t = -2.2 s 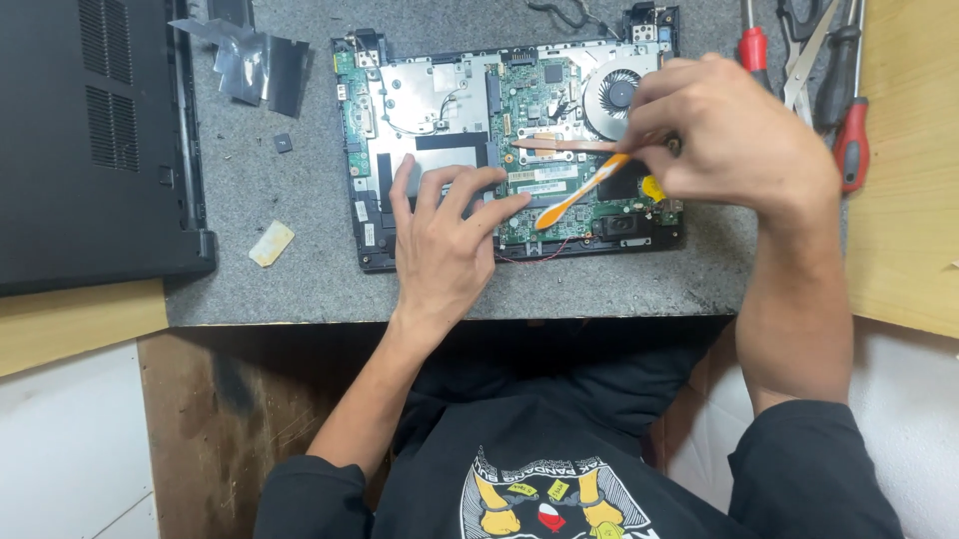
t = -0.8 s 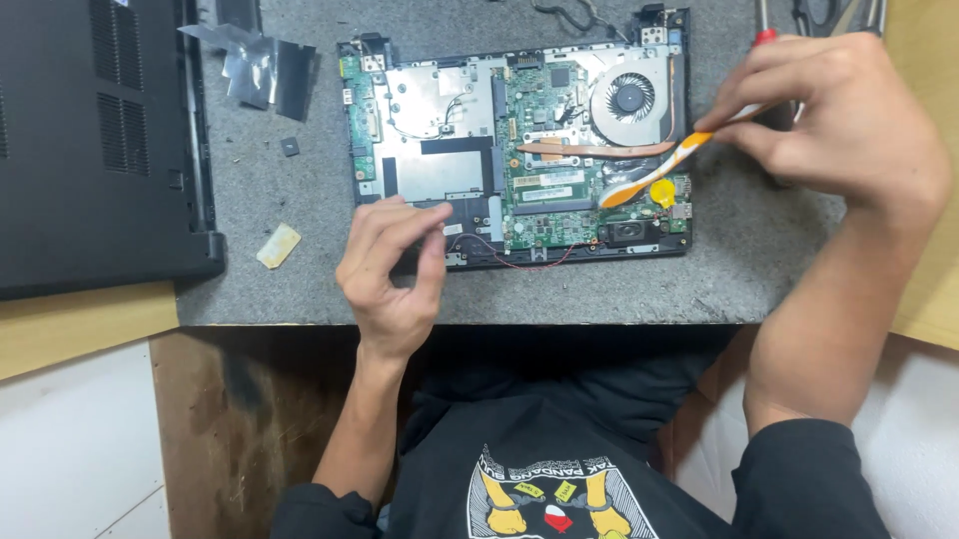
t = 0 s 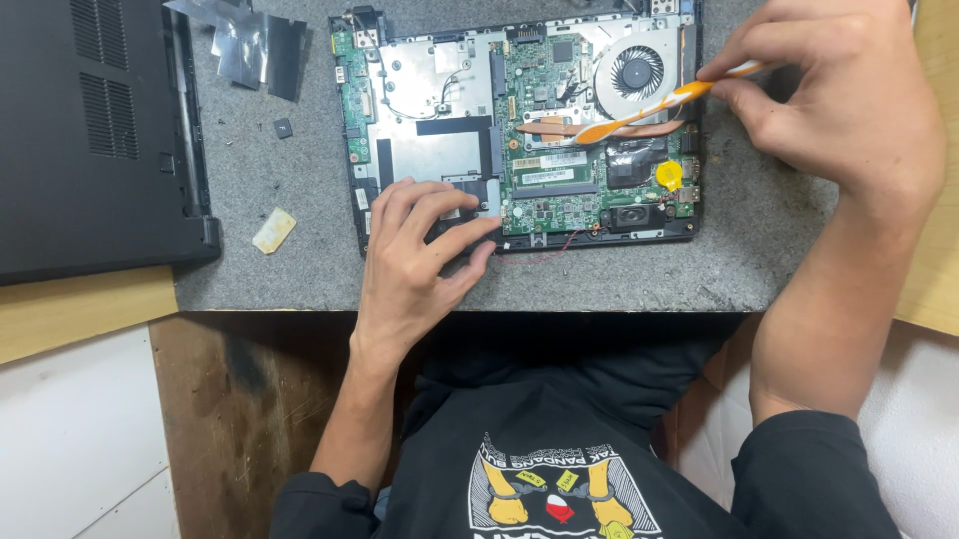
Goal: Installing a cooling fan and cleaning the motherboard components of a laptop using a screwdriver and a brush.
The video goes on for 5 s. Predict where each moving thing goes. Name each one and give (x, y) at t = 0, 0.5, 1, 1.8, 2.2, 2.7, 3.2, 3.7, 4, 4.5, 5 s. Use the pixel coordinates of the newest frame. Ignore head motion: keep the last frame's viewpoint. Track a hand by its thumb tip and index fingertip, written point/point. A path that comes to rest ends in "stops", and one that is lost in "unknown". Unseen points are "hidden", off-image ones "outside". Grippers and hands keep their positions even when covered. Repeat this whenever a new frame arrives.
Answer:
orange and white toothbrush: (688, 93) (684, 93) (682, 95) (676, 102) (672, 109) (665, 116) (661, 118) (658, 118) (658, 118) (654, 123) (649, 128)
left hand: (491, 235)/(493, 218) (490, 217)/(482, 217) (493, 211)/(492, 212) (486, 216)/(493, 215) (493, 215)/(489, 221) (498, 230)/(493, 222) (502, 224)/(502, 214) (496, 216)/(501, 209) (501, 219)/(495, 214) (501, 221)/(489, 219) (471, 200)/(485, 193)
right hand: (731, 85)/(707, 77) (722, 87)/(701, 73) (717, 87)/(698, 76) (714, 90)/(694, 87) (698, 99)/(688, 94) (695, 105)/(686, 98) (687, 109)/(681, 103) (696, 107)/(678, 100) (696, 106)/(678, 101) (696, 113)/(675, 107) (680, 118)/(672, 111)

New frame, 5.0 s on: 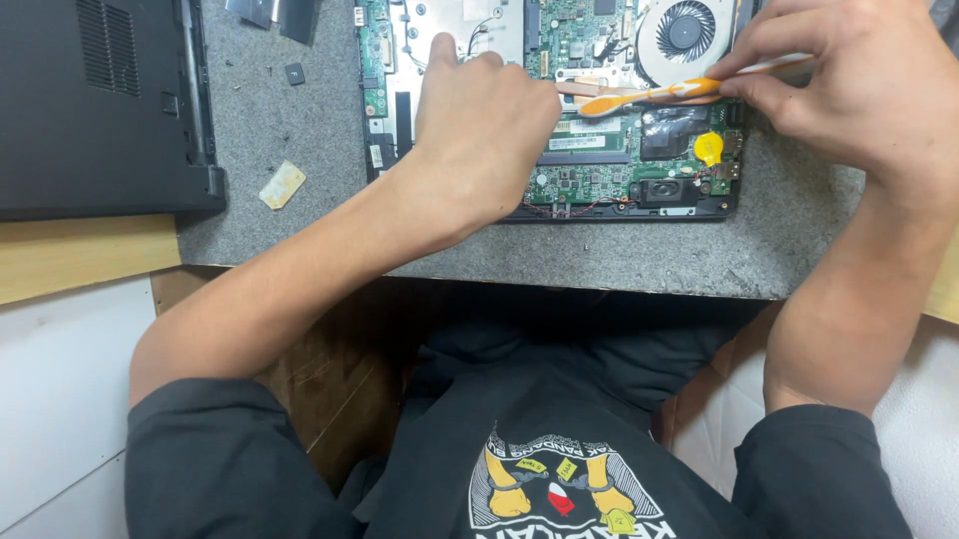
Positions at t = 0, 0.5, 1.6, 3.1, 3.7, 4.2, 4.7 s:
orange and white toothbrush: (692, 88) (689, 84) (692, 84) (702, 89) (701, 92) (642, 132) (719, 151)
left hand: (493, 159)/(509, 151) (520, 158)/(540, 143) (512, 160)/(505, 179) (523, 179)/(525, 181) (483, 198)/(493, 170) (453, 219)/(468, 206) (575, 240)/(573, 225)
right hand: (728, 78)/(721, 70) (721, 76)/(718, 67) (726, 76)/(722, 65) (729, 83)/(730, 68) (729, 87)/(720, 79) (695, 111)/(686, 113) (768, 130)/(752, 131)

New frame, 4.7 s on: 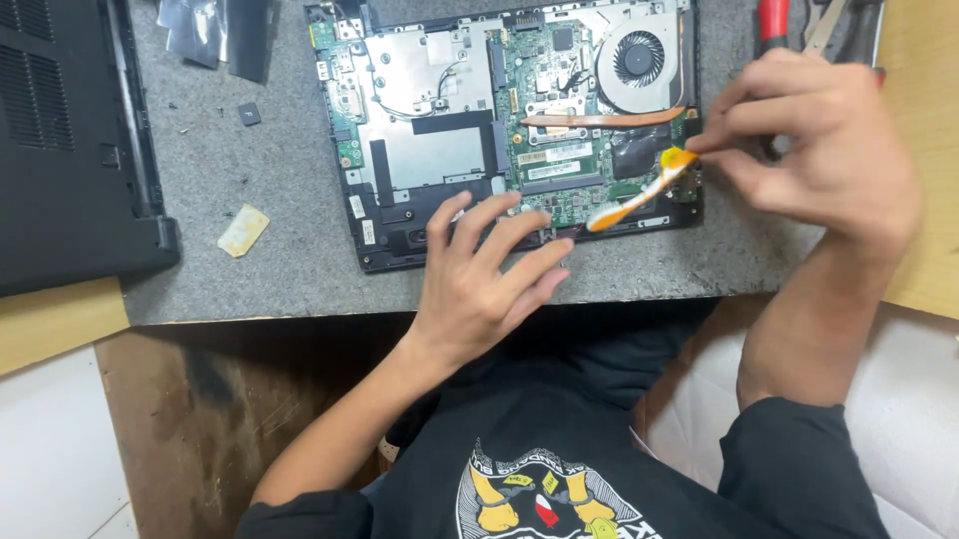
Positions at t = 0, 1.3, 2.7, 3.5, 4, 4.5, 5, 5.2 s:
orange and white toothbrush: (677, 162) (814, 178) (768, 201) (778, 201) (782, 195) (789, 192) stops
thin red and black speaker cable: (535, 237) (535, 237) (535, 237) (504, 224) (483, 216) stops
left hand: (564, 263)/(561, 249) (575, 242)/(581, 212) (255, 193)/(228, 194) (584, 239)/(584, 245) (589, 226)/(597, 229) (564, 236)/(592, 249) (610, 221)/(597, 232) (604, 222)/(606, 221)
right hand: (718, 140)/(705, 142) (821, 192)/(825, 185) (793, 195)/(787, 185) (796, 200)/(793, 192) (800, 199)/(791, 195) (791, 200)/(786, 198) stops

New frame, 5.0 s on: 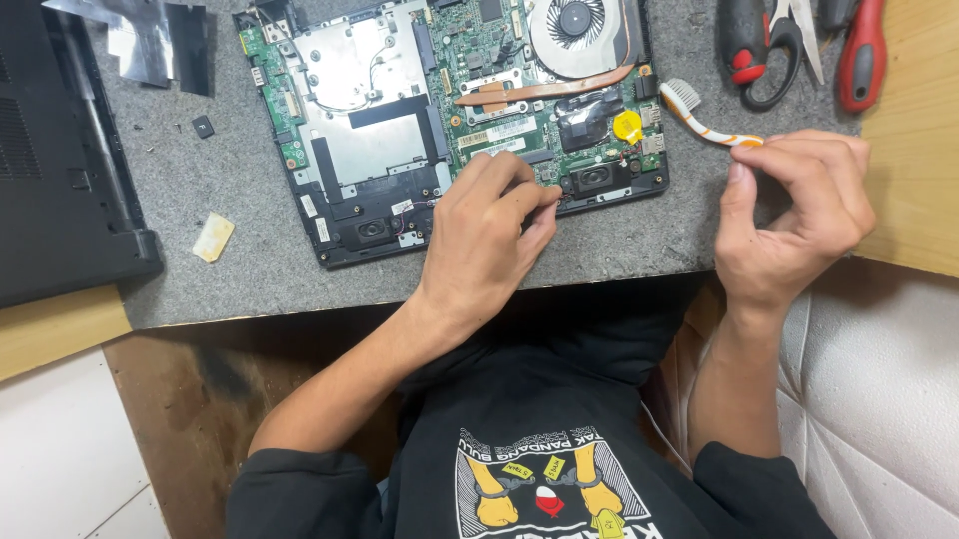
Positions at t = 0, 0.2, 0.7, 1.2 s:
left hand: (550, 196)/(536, 208) (546, 197)/(545, 196) (515, 202)/(542, 215) (534, 200)/(549, 233)

